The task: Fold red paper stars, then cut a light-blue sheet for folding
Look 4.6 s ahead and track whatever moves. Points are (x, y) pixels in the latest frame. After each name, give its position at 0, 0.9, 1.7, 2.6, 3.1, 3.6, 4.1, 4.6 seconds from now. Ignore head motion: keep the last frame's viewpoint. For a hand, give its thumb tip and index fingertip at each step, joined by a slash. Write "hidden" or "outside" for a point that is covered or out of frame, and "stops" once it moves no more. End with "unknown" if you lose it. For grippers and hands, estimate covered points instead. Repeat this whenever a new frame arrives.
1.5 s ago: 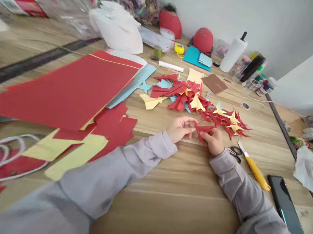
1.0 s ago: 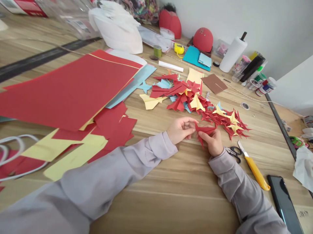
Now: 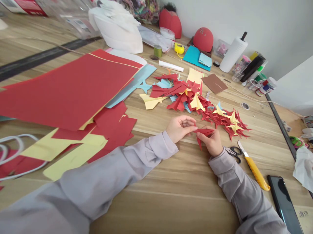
folded red paper star: (202, 133) (201, 134) (201, 134) (202, 133) (201, 130) (199, 122) stops
left hand: (200, 129)/(196, 123) (198, 125)/(195, 124) (197, 122)/(195, 120) (198, 125)/(195, 124) (201, 130)/(196, 126) (196, 123)/(191, 121) (193, 121)/(192, 117) (194, 125)/(196, 125)
right hand: (195, 133)/(199, 136) (194, 132)/(197, 136) (194, 132)/(197, 136) (194, 132)/(195, 135) (200, 127)/(198, 133) (198, 128)/(198, 129) (199, 128)/(198, 129) (200, 125)/(202, 125)

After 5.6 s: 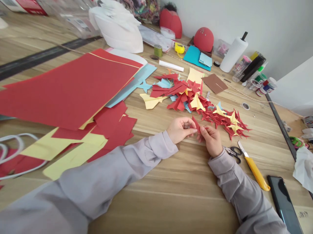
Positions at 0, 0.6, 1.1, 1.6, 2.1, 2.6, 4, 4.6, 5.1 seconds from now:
left hand: (202, 131)/(195, 128) (201, 128)/(195, 126) (198, 125)/(194, 121) (197, 130)/(195, 121) (198, 130)/(196, 122) (198, 126)/(196, 123) stops
right hand: (200, 127)/(199, 135) (202, 125)/(201, 133) (196, 133)/(195, 130) (199, 127)/(199, 129) (200, 127)/(198, 129) (200, 126)/(199, 130) (197, 132)/(198, 128) (198, 130)/(197, 129) (200, 130)/(198, 126)

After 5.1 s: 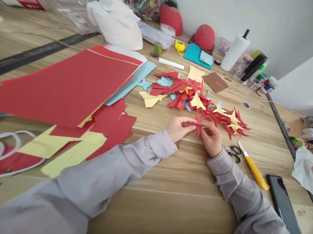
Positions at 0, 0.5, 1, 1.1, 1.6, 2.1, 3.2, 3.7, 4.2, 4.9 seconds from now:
left hand: (198, 127)/(199, 123) (198, 126)/(198, 124) (199, 127)/(198, 125) (199, 128)/(198, 125) (200, 127)/(198, 125) (202, 128)/(190, 120) (200, 130)/(191, 121) (200, 131)/(193, 121) stops
right hand: (200, 129)/(198, 125) (200, 131)/(195, 126) (201, 129)/(197, 129) (201, 130)/(199, 129) (202, 130)/(197, 129) (202, 129)/(200, 129) (201, 127)/(199, 133) stops

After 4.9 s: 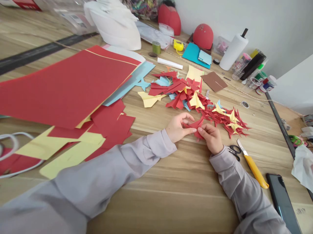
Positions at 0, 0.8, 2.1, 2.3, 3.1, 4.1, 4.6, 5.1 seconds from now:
folded red paper star: (198, 126) (197, 125) (193, 120) (197, 123) (195, 121) stops
left hand: (198, 131)/(193, 121) (200, 134)/(196, 122) (195, 121)/(194, 113) (195, 123)/(197, 115) (199, 126)/(196, 125) stops
right hand: (197, 128)/(198, 133) (199, 126)/(200, 130) (198, 127)/(198, 124) (201, 125)/(200, 123) (200, 128)/(200, 126) (198, 127)/(199, 126) (198, 127)/(199, 128) (197, 128)/(198, 130)

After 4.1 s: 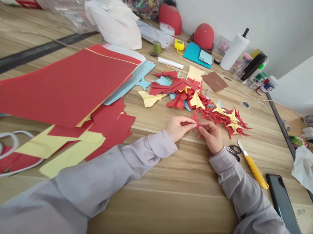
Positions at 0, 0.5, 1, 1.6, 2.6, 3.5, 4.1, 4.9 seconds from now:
right hand: (198, 127)/(200, 126) (198, 127)/(199, 128) (197, 128)/(198, 129) (198, 127)/(198, 130) (201, 125)/(199, 131) (195, 130)/(198, 131) (196, 129)/(197, 130) (195, 133)/(197, 134)

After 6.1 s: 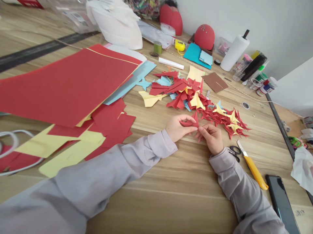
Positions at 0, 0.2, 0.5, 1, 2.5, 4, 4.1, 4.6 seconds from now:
folded red paper star: (195, 123) (195, 124) (195, 124) (196, 123) (198, 126) (202, 125) stops
left hand: (200, 129)/(195, 123) (199, 129)/(195, 124) (200, 129)/(195, 124) (199, 128)/(196, 125) (198, 130)/(198, 124) (201, 127)/(198, 129) stops
right hand: (198, 127)/(199, 134) (201, 125)/(198, 134) (207, 122)/(202, 130) (202, 124)/(201, 132) (200, 126)/(200, 132) stops

